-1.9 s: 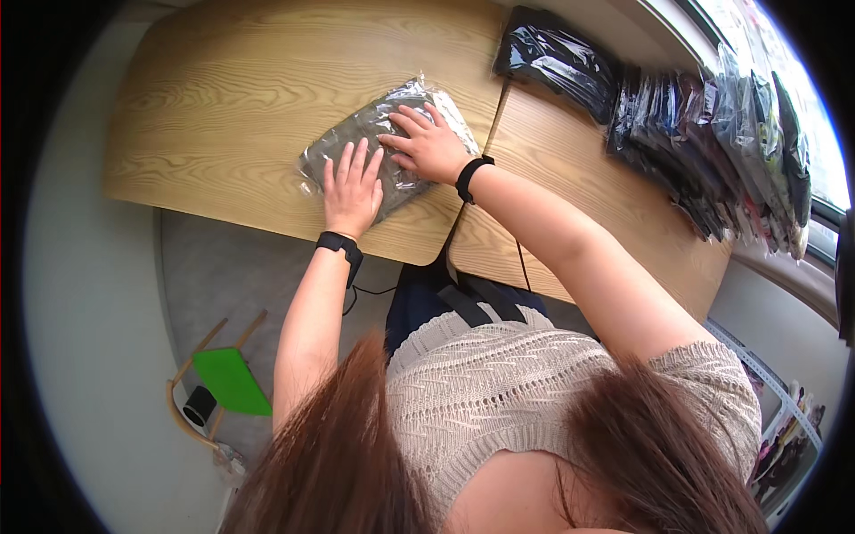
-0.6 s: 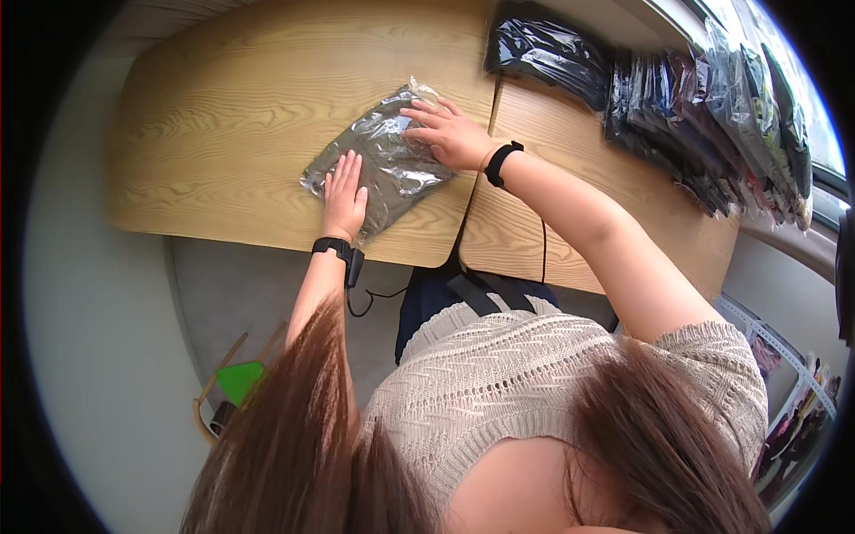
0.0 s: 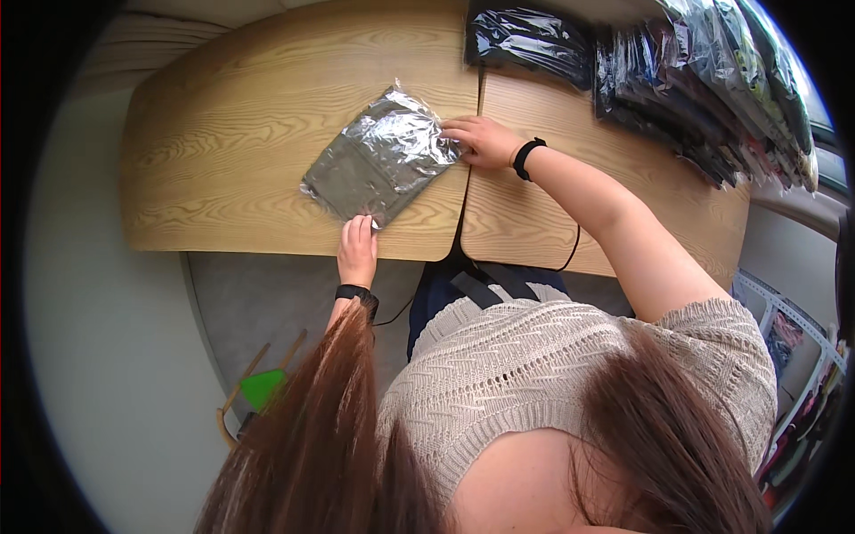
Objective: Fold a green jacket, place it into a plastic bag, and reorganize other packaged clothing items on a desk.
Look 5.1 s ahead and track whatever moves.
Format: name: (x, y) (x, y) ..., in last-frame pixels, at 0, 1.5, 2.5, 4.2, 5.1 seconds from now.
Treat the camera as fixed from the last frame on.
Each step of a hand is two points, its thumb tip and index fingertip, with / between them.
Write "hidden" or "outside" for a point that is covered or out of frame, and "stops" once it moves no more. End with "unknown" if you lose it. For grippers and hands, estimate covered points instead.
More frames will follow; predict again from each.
olive green jacket in plastic bag: (383, 156) (414, 184) (545, 23) (551, 160) (551, 172)
left hand: (374, 235)/(370, 217) (366, 219)/(355, 224) (458, 34)/(444, 19) (462, 148)/(438, 133) (413, 198)/(409, 184)
right hand: (465, 153)/(444, 137) (464, 177)/(472, 179) (577, 65)/(595, 53) (660, 240)/(666, 213) unknown

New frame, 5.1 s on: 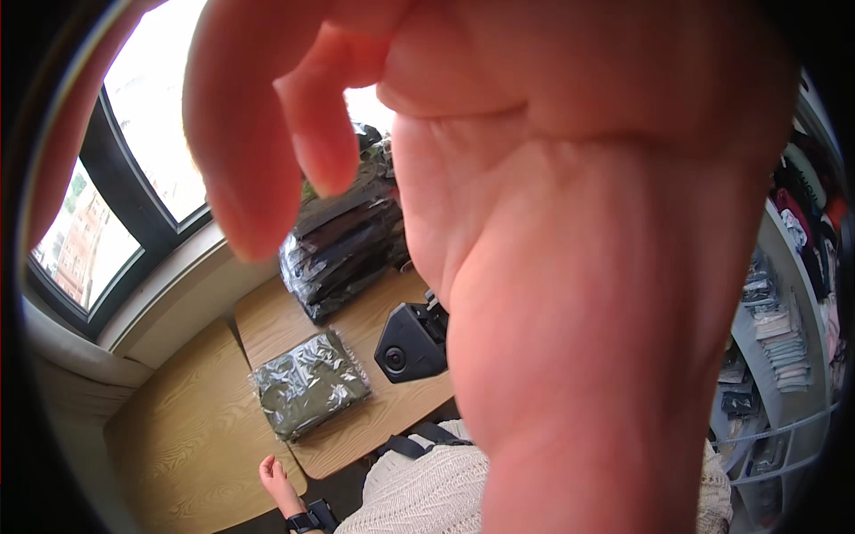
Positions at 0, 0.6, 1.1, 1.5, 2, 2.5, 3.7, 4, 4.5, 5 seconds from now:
black packaged garment: hidden hidden (307, 143) (302, 153) (291, 127) (326, 212) (429, 329) stops
left hand: (273, 459)/(268, 452) (268, 317)/(259, 291) (243, 173)/(242, 189) (249, 163)/(246, 179) (238, 165)/(232, 158) (280, 293)/(267, 283) (309, 310)/(300, 304) (240, 203)/(241, 218) (250, 195)/(252, 203) (246, 194)/(247, 203)
right hand: (377, 441)/(295, 220) (662, 335)/(656, 131) (376, 105)/(383, 96) (339, 133)/(355, 141) (339, 135)/(340, 117) (405, 251)/(398, 223) (437, 276)/(434, 263) (382, 211)/(376, 205) (385, 218)/(379, 218) (386, 225)/(380, 226)

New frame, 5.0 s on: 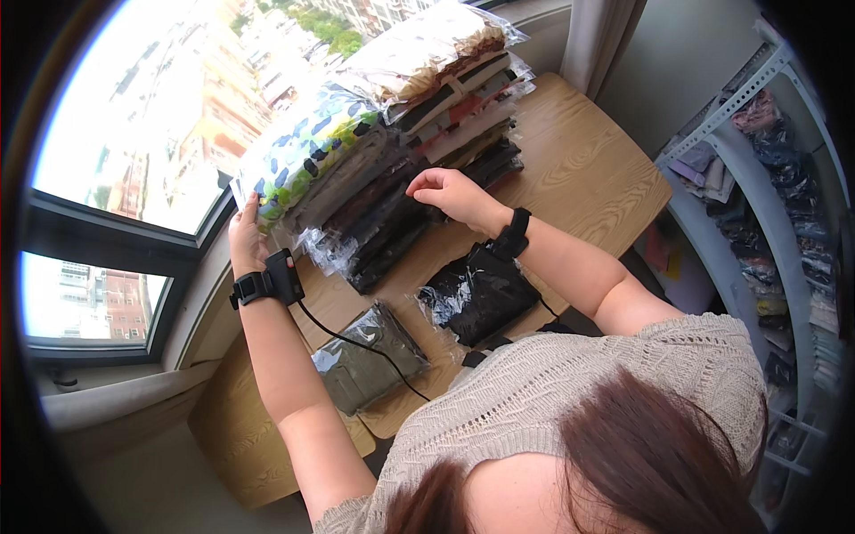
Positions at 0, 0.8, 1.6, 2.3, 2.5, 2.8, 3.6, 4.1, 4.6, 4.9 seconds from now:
floral packaged garment: (307, 154) (291, 183) (461, 279) (475, 300) stops
grey packaged garment: (341, 184) (341, 184) (341, 184) (341, 184) (341, 184) (323, 158) (315, 157) (280, 258) (355, 358) (386, 379)
left hand: (252, 193)/(259, 195) (226, 239)/(234, 226) (415, 331)/(406, 314) (350, 293)/(329, 280) (261, 230)/(267, 235) (271, 204)/(274, 203) (270, 186)/(277, 181) (237, 335)/(227, 302) (323, 418)/(306, 386) (373, 424)/(357, 407)
right hand: (415, 195)/(409, 196) (411, 162)/(392, 176) (510, 264)/(495, 243) (498, 212)/(492, 203) (433, 178)/(422, 170) (402, 195)/(394, 192) (422, 202)/(415, 206) (409, 190)/(405, 143) (370, 267)/(361, 276) (387, 316)/(382, 335)

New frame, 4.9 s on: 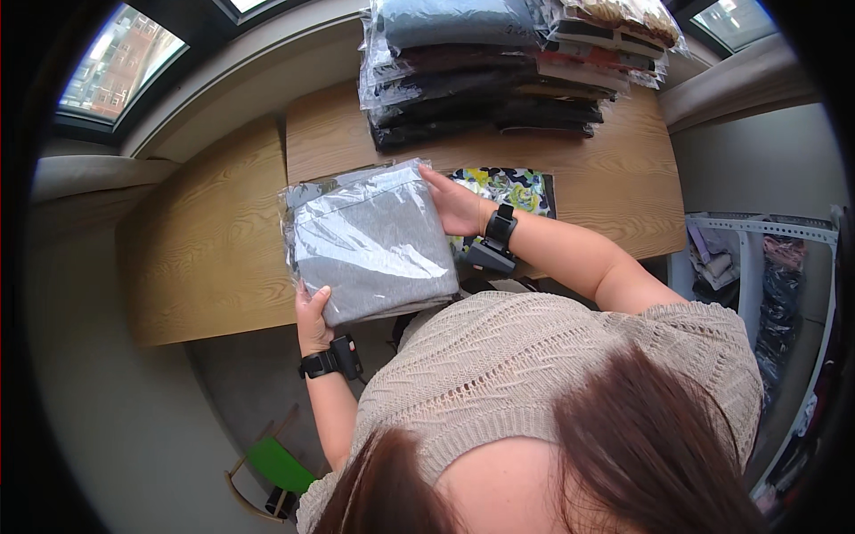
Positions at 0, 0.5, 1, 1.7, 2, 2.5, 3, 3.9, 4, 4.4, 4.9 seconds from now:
grey packaged garment: (370, 244) (342, 234) (349, 228) (349, 228) (349, 228) (349, 228) (349, 228) (349, 228) (349, 228) (349, 228) hidden
light blue packaged sweater: (454, 23) (454, 23) (454, 23) (454, 23) (454, 23) (454, 23) (447, 6) (379, 78) (372, 83) (317, 170) (326, 232)
left hand: (326, 290)/(314, 263) (306, 272)/(299, 255) (335, 229)/(319, 194) unknown
right hand: (416, 176)/(395, 194) (376, 200)/(371, 194) (345, 234)/(339, 198) (346, 238)/(339, 208) (343, 237)/(338, 204) (452, 81)/(456, 74) (485, 5)/(478, 18) (501, 74)/(465, 65) (492, 77)/(458, 69) (382, 171)/(368, 160) (386, 161)/(369, 193)

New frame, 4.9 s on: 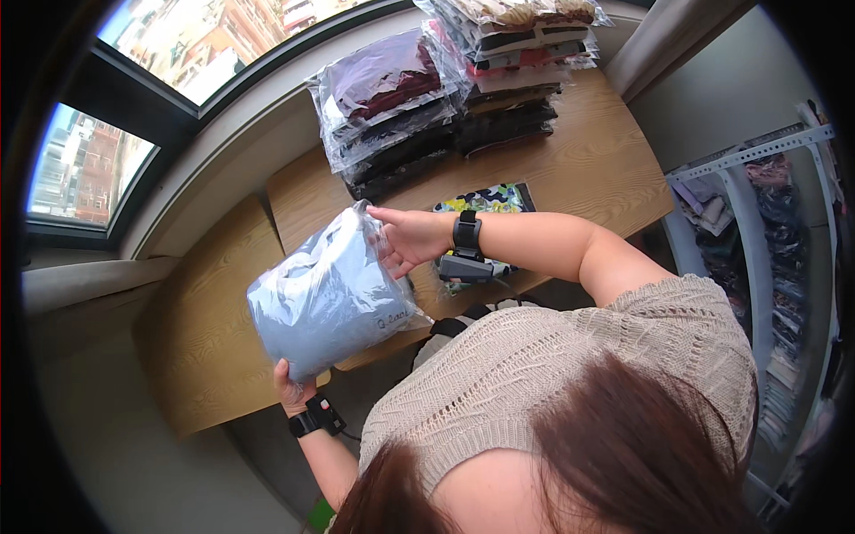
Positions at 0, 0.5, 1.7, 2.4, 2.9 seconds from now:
light blue packaged sweater: (331, 294) (331, 282) (359, 271) stops
maroon packaged garment: (385, 80) (385, 80) (382, 78) (368, 100) (375, 120)
left hand: (280, 362)/(279, 331) (301, 337)/(289, 319) (329, 92)/(324, 112) (303, 134)/(302, 141) (300, 157)/(290, 149)
right hand: (367, 217)/(360, 249) (361, 267)/(362, 256) (510, 144)/(502, 147) (404, 105)/(398, 117) (400, 135)/(396, 145)

